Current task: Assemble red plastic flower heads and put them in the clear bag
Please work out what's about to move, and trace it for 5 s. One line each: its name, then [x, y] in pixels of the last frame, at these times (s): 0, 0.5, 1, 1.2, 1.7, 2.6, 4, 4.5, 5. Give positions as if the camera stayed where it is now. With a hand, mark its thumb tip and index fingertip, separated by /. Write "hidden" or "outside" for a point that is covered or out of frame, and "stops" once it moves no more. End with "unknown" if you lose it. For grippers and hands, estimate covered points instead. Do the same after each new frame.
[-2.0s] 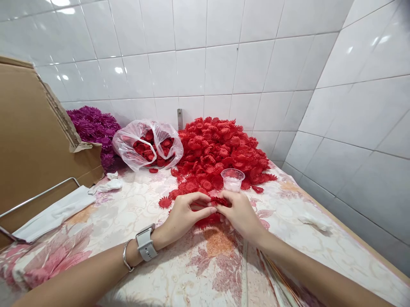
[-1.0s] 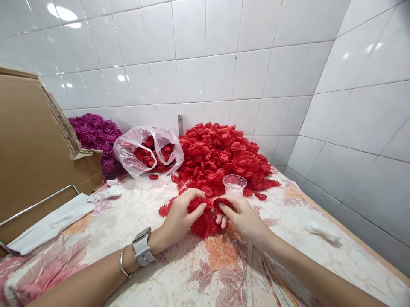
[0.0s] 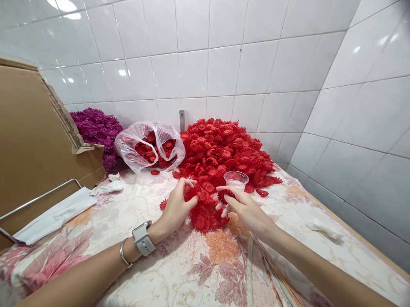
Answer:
stack of red flower petals: [224, 196] [222, 204] [223, 195] [218, 201] [217, 202] [211, 201] [212, 204] [203, 209] [218, 207]
left hand: [196, 197]/[195, 191] [216, 210]/[217, 208] [199, 197]/[197, 192] [204, 203]/[207, 199] [207, 198]/[205, 203] [205, 196]/[203, 201] [209, 207]/[207, 209] [206, 210]/[208, 212] [212, 202]/[210, 208]
right hand: [222, 195]/[215, 192] [215, 205]/[221, 214] [222, 193]/[220, 202] [217, 201]/[218, 212] [215, 202]/[215, 211] [217, 200]/[217, 215] [217, 204]/[217, 217] [230, 194]/[224, 199] [212, 207]/[227, 215]

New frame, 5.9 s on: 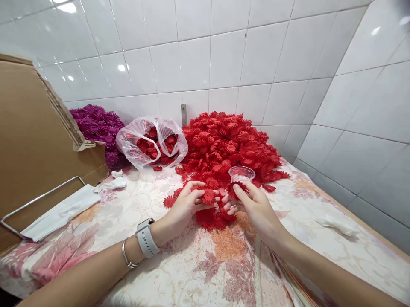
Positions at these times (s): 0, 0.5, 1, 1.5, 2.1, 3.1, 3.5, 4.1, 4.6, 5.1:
stack of red flower petals: [238, 190] [230, 194] [230, 194] [226, 194] [230, 192] [218, 203] [238, 185] [227, 200] [228, 197] [237, 190]
left hand: [207, 190]/[207, 187] [213, 191]/[212, 193] [211, 193]/[212, 190] [208, 200]/[214, 195] [205, 182]/[202, 193] [214, 190]/[208, 214] [211, 190]/[209, 204] [223, 209]/[223, 209] [209, 192]/[209, 199] [207, 189]/[205, 192]
right hand: [230, 183]/[231, 190] [225, 192]/[224, 196] [226, 192]/[221, 192] [224, 192]/[220, 193] [227, 190]/[225, 193] [220, 205]/[207, 200] [234, 185]/[230, 186] [219, 198]/[229, 206] [225, 193]/[222, 194] [232, 185]/[236, 188]

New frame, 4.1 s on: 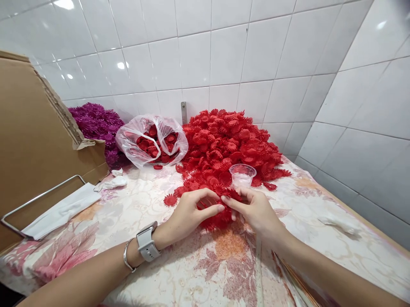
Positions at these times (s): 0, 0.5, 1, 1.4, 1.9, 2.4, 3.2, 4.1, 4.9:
stack of red flower petals: [228, 199] [229, 195] [238, 188] [233, 193] [225, 198] [229, 194] [227, 196] [231, 197] [232, 193]
left hand: [224, 207]/[223, 207] [209, 191]/[209, 197] [207, 188]/[205, 190] [203, 189]/[205, 191] [216, 192]/[220, 207] [212, 189]/[212, 200] [212, 190]/[204, 207] [211, 193]/[212, 189] [206, 190]/[203, 195]
right hand: [220, 196]/[230, 205] [226, 192]/[222, 193] [233, 183]/[236, 186] [229, 187]/[232, 191] [224, 193]/[217, 193] [228, 190]/[225, 191] [222, 195]/[221, 194] [223, 193]/[224, 197] [226, 191]/[222, 195]

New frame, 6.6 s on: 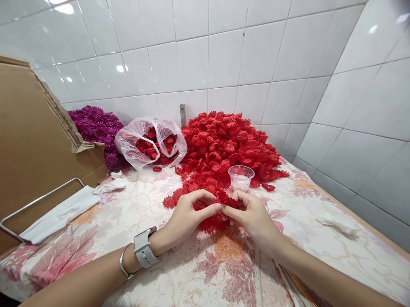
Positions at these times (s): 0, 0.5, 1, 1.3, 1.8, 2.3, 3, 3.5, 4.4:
stack of red flower petals: [225, 202] [230, 194] [228, 204] [224, 199] [241, 189] [235, 193] [231, 196] [225, 198] [232, 194]
red serrated flower petal: hidden hidden hidden [215, 201] [200, 189] [207, 192] hidden hidden hidden
left hand: [220, 205]/[219, 206] [198, 187]/[197, 187] [221, 205]/[218, 210] [214, 195]/[217, 200] [200, 189]/[207, 188] [207, 186]/[211, 192] [207, 185]/[206, 194] [215, 198]/[216, 196] [200, 182]/[193, 184]
right hand: [217, 204]/[232, 210] [225, 190]/[224, 192] [215, 207]/[228, 211] [221, 195]/[220, 197] [236, 182]/[235, 186] [229, 186]/[230, 191] [226, 191]/[222, 194] [221, 196]/[218, 197] [225, 190]/[224, 194]

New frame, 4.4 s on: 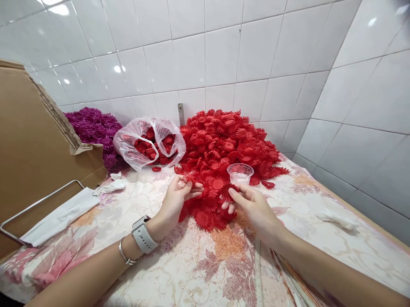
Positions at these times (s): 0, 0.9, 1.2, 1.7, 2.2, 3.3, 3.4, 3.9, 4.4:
stack of red flower petals: [231, 193] [217, 201] [224, 197] [222, 199] [217, 198] [217, 199] [228, 194] [222, 198] [225, 195]
left hand: [199, 182]/[192, 184] [213, 201]/[213, 204] [208, 194]/[201, 192] [218, 203]/[217, 198] [215, 201]/[214, 203] [215, 200]/[213, 202] [211, 193]/[207, 198] [218, 202]/[218, 201] [210, 192]/[208, 196]
right hand: [224, 189]/[223, 193] [214, 203]/[215, 205] [221, 193]/[225, 198] [217, 199]/[219, 203] [217, 202]/[218, 210] [218, 198]/[217, 205] [224, 190]/[224, 197] [218, 198]/[224, 205] [222, 192]/[223, 198]

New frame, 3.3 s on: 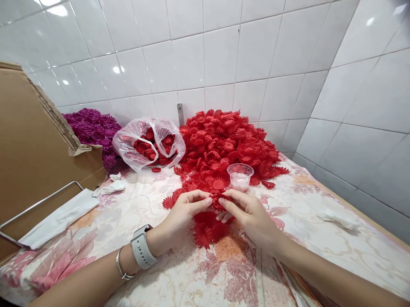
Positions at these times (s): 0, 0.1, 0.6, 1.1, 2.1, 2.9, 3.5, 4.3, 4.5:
stack of red flower petals: [217, 200] [228, 194] [222, 198] [224, 196] [217, 199] [223, 204] [216, 198] [220, 198] [223, 203]
left hand: [215, 200]/[213, 202] [210, 193]/[206, 198] [218, 202]/[218, 202] [209, 192]/[207, 196] [213, 202]/[210, 203] [219, 210]/[220, 207] [215, 201]/[210, 204] [217, 202]/[213, 200] [220, 206]/[219, 205]
right hand: [218, 199]/[217, 205] [223, 190]/[224, 197] [218, 198]/[224, 205] [221, 192]/[222, 198] [216, 201]/[217, 207] [217, 209]/[231, 212] [219, 195]/[220, 203] [216, 202]/[224, 210] [217, 207]/[230, 215]

